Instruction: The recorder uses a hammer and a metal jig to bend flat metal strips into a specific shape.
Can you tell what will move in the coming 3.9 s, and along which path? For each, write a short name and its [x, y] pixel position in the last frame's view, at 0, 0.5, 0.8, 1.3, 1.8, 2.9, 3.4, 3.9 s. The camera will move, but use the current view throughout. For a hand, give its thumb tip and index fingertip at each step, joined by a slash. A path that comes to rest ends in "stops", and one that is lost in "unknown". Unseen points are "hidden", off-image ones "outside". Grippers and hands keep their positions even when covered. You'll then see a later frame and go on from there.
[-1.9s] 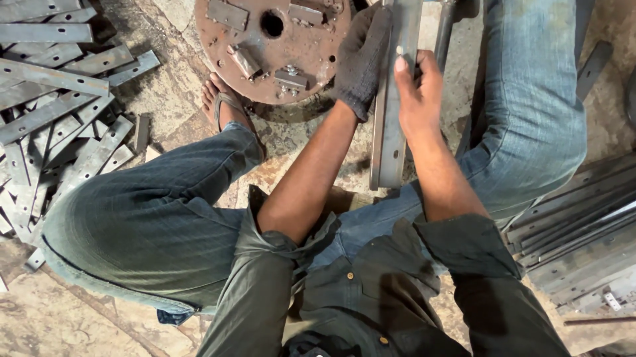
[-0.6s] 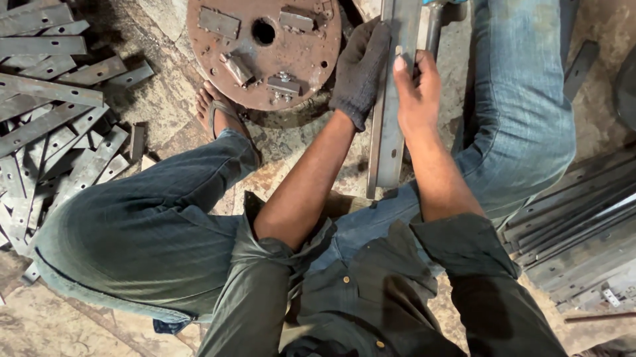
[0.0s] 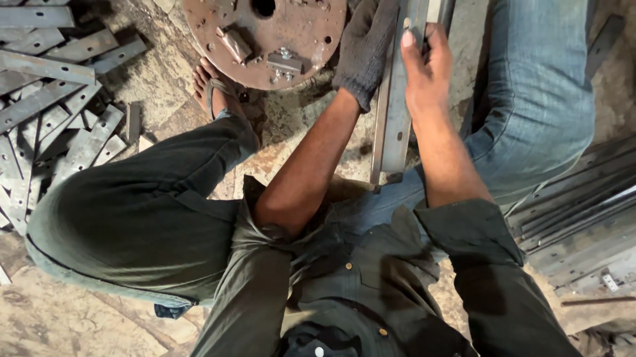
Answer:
long slotted flat metal strip: [402, 50] [427, 32] [409, 34] [371, 46] [323, 21] [305, 38] [305, 36] [296, 42]
narrow straight steel bar: [383, 94] [375, 81] [361, 73] [342, 85] [342, 95] stops
blue-headed hammer with steel handle: [446, 18] [446, 18] [446, 18] [446, 18] [446, 18] [427, 17] outside [288, 31]
left hand: [390, 8]/[397, 11] [371, 0]/outside [366, 44]/[356, 48] [337, 87]/[331, 99] [304, 72]/[312, 89] [295, 80]/[297, 90] [293, 81]/[297, 96] [286, 82]/[289, 95]
right hand: [406, 37]/[408, 37] [429, 32]/[438, 13] [410, 33]/[413, 23] [364, 59]/[372, 54] [309, 64]/[322, 56] [431, 36]/[446, 33] [364, 28]/[366, 26] [330, 68]/[349, 67]

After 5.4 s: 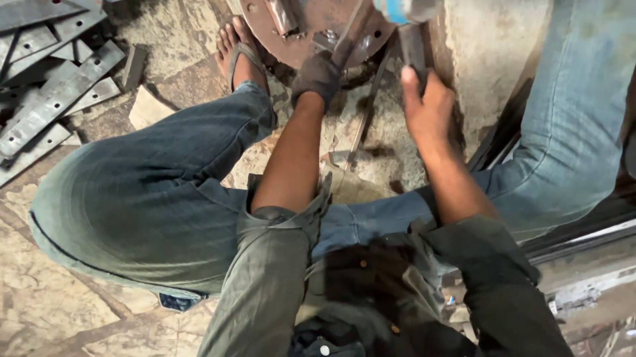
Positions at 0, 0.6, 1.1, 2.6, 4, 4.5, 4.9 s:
long slotted flat metal strip: [355, 22] [361, 17] outside [507, 84] [480, 77] [488, 71] [491, 65]
narrow straight steel bar: [373, 97] [373, 97] [373, 97] [380, 87] [425, 96] [429, 94] [431, 87]
blue-headed hammer with steel handle: [414, 55] [440, 51] [472, 47] [620, 73] stops
left hand: [346, 50]/[334, 65] [341, 62]/[329, 78] [348, 68]/[333, 83] [376, 114]/[368, 108] [473, 42]/[480, 20] [472, 42]/[478, 28] [472, 38]/[477, 29]
right hand: [406, 75]/[416, 84] [422, 59]/[425, 72] [452, 53]/[465, 69] [496, 99]/[499, 86] [491, 67]/[490, 61] [497, 62]/[495, 59] [494, 63]/[492, 63]

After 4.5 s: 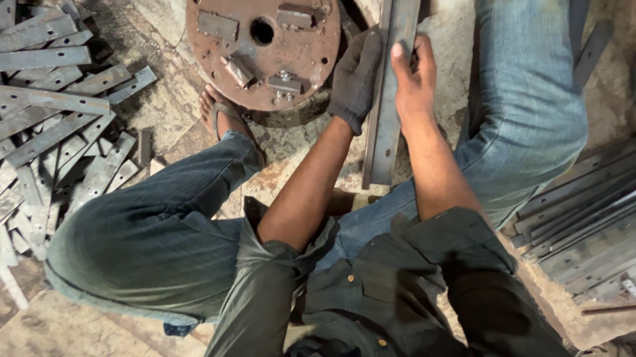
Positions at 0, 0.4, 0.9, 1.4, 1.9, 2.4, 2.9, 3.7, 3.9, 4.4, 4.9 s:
long slotted flat metal strip: [396, 60] [394, 54] [398, 51] [398, 52] [412, 58] [403, 56] [389, 54] [390, 50] [390, 58] [392, 69] [394, 64]
left hand: [375, 43]/[381, 32] [374, 40]/[380, 32] [378, 43]/[385, 36] [380, 46]/[384, 36] [372, 42]/[378, 33] [365, 35]/[371, 24] [366, 35]/[371, 24] [367, 37]/[373, 28] [368, 39]/[373, 28] [371, 42]/[375, 43] [374, 41]/[376, 36]
right hand: [395, 50]/[398, 48] [394, 52]/[396, 52] [397, 50]/[397, 47] [398, 46]/[399, 44] [425, 54]/[408, 46] [397, 66]/[406, 43] [382, 62]/[393, 38] [384, 62]/[395, 35] [385, 63]/[398, 34] [388, 61]/[398, 41] [389, 62]/[401, 33]

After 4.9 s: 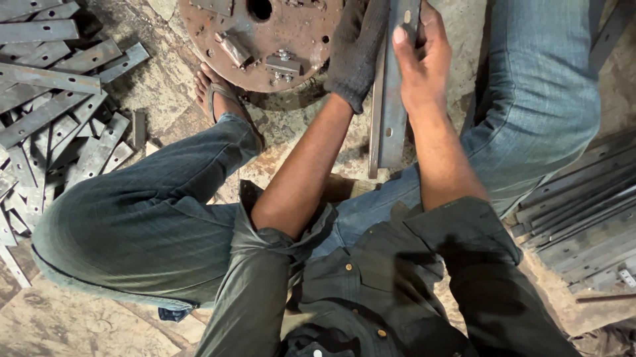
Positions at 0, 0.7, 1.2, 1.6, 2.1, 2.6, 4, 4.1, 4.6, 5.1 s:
long slotted flat metal strip: [400, 35] [398, 39] [396, 40] [397, 33] [411, 9] [417, 11] [418, 22] [419, 22] [416, 26] [411, 27]
narrow straight steel bar: [378, 84] [378, 84] [376, 83] [381, 69] [398, 62] [399, 64] [395, 74] [395, 73] [394, 76] [388, 77]
left hand: [380, 8]/[382, 3] [376, 12]/[379, 2] [374, 10]/[377, 8] [368, 2]/[378, 0] outside outside [413, 4]/outside [412, 5]/outside [411, 7]/outside [407, 2]/outside
right hand: [396, 32]/outside [397, 35]/[410, 1] [395, 32]/[407, 1] [411, 24]/[403, 15] [426, 22]/[404, 18] [431, 24]/[407, 34] [425, 29]/[410, 38] [425, 27]/[407, 27] [422, 28]/[406, 23] [405, 32]/[410, 13]

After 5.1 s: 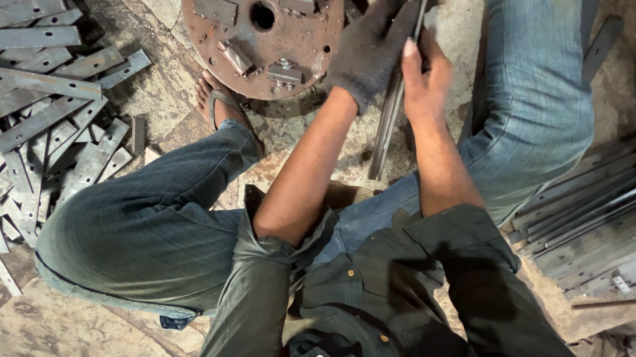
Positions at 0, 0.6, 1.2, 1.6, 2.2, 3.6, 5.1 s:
long slotted flat metal strip: [413, 40] [411, 48] [401, 50] [396, 46] [369, 12] outside outside
narrow straight steel bar: [392, 89] [349, 81] [345, 93] [344, 95] [331, 31] stops
blue-headed hammer with steel handle: hidden hidden hidden hidden outside outside [399, 66]
left hand: [410, 16]/[406, 5] [353, 94]/[343, 94] [351, 113]/[341, 113] [349, 113]/[341, 111] [360, 37]/[375, 49] [359, 50]/[362, 69] outside
right hand: [408, 45]/[413, 26] [404, 42]/[424, 22] [388, 44]/[415, 23] [380, 41]/[409, 22] [386, 6]/outside [426, 15]/[417, 31] [412, 43]/[426, 35]

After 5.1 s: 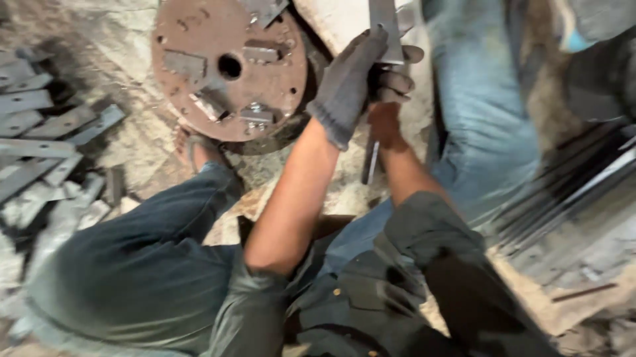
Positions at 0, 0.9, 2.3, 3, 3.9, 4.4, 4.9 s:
long slotted flat metal strip: [385, 20] [410, 3] [365, 57] [371, 49] [401, 25] [370, 55] [376, 69]
blue-headed hammer with steel handle: [383, 109] [404, 103] [398, 56] [405, 70] [400, 95] [444, 59] [410, 50]
left hand: [381, 32]/[400, 38] [398, 25]/[425, 33] [348, 136]/[352, 147] [359, 110]/[363, 118] [386, 23]/[411, 41] [352, 132]/[356, 146] [356, 158]/[356, 169]
right hand: [390, 85]/[402, 78] [388, 85]/[390, 82] [390, 58]/[391, 72] [398, 71]/[396, 95] [402, 74]/[398, 62] [433, 56]/[420, 70] [401, 51]/[402, 66]

